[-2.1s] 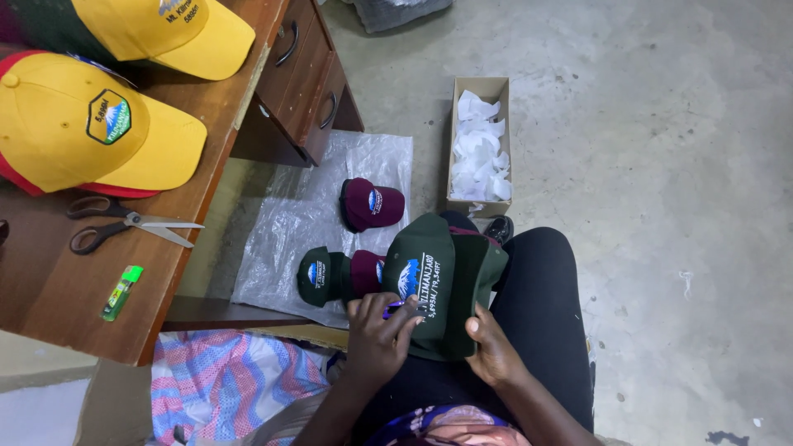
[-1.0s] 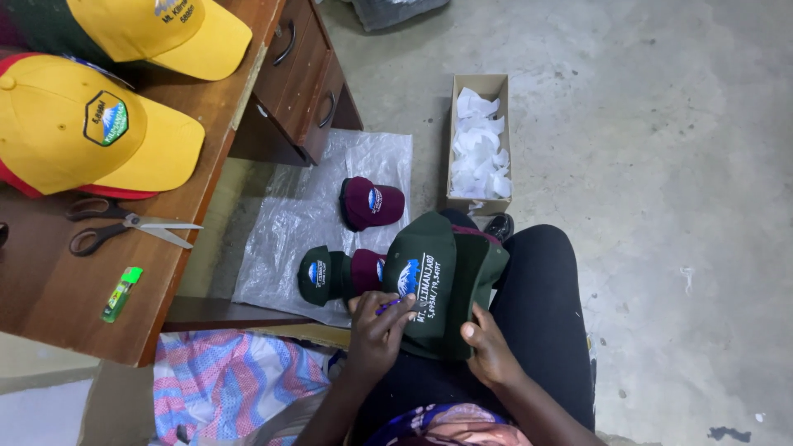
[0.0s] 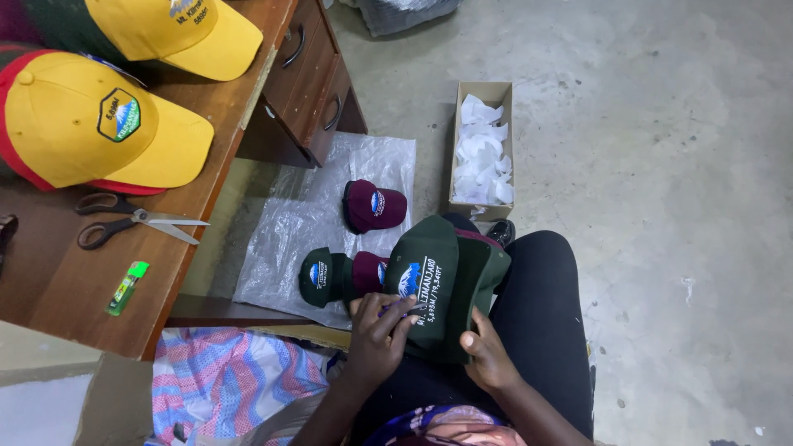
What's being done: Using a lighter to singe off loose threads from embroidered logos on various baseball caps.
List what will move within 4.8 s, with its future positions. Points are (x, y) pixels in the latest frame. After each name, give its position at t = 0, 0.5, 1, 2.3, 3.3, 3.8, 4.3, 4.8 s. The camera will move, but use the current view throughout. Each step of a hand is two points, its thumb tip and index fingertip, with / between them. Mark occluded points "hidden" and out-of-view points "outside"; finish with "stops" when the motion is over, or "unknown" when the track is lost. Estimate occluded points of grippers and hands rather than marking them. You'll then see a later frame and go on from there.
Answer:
right hand: (465, 338)/(445, 296) (464, 337)/(442, 300) (464, 339)/(442, 298) (462, 346)/(444, 298) (461, 348)/(439, 299) (452, 355)/(436, 302) (458, 361)/(448, 301) (460, 360)/(447, 302)

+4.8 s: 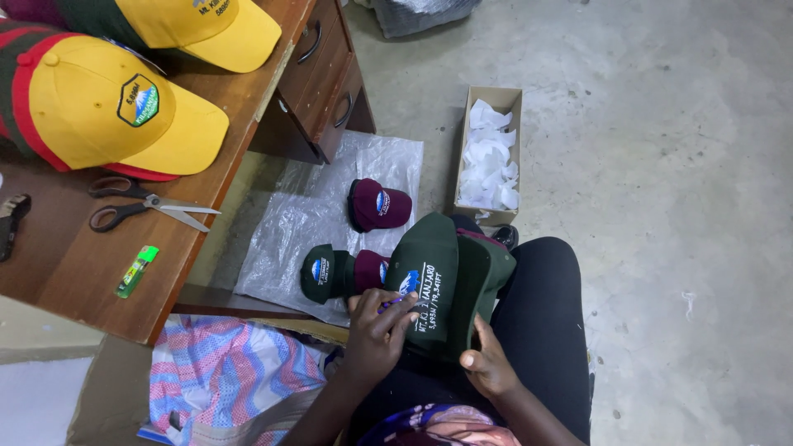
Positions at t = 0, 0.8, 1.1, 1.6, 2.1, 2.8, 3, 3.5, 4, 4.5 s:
left hand: (414, 317)/(417, 295) (415, 320)/(415, 296) (413, 319)/(414, 296) (411, 320)/(414, 298) (414, 321)/(414, 297) (405, 316)/(409, 299) (406, 317)/(410, 301) (414, 321)/(415, 297) (422, 333)/(424, 309) (421, 320)/(422, 297)
right hand: (465, 360)/(452, 302) (461, 363)/(447, 303) (465, 361)/(456, 305) (462, 362)/(456, 306) (460, 364)/(451, 304) (455, 371)/(445, 304) (453, 375)/(445, 303) (478, 367)/(450, 313) (481, 344)/(456, 293) (460, 367)/(450, 310)

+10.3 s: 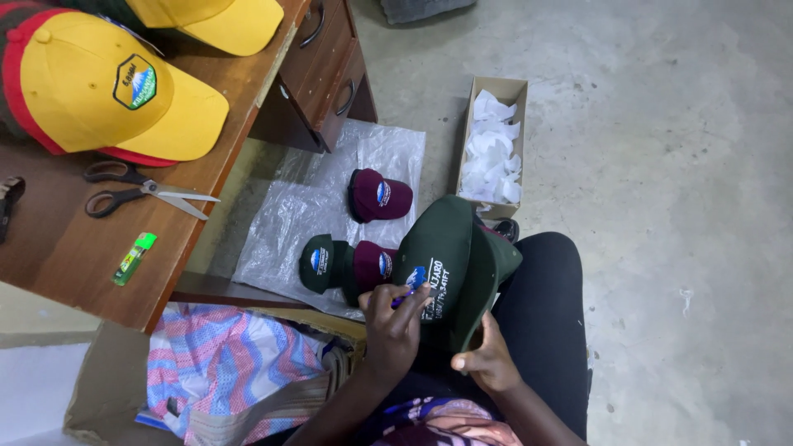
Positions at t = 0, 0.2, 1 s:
right hand: (451, 363)/(452, 299) (454, 366)/(453, 297) (474, 365)/(465, 300)

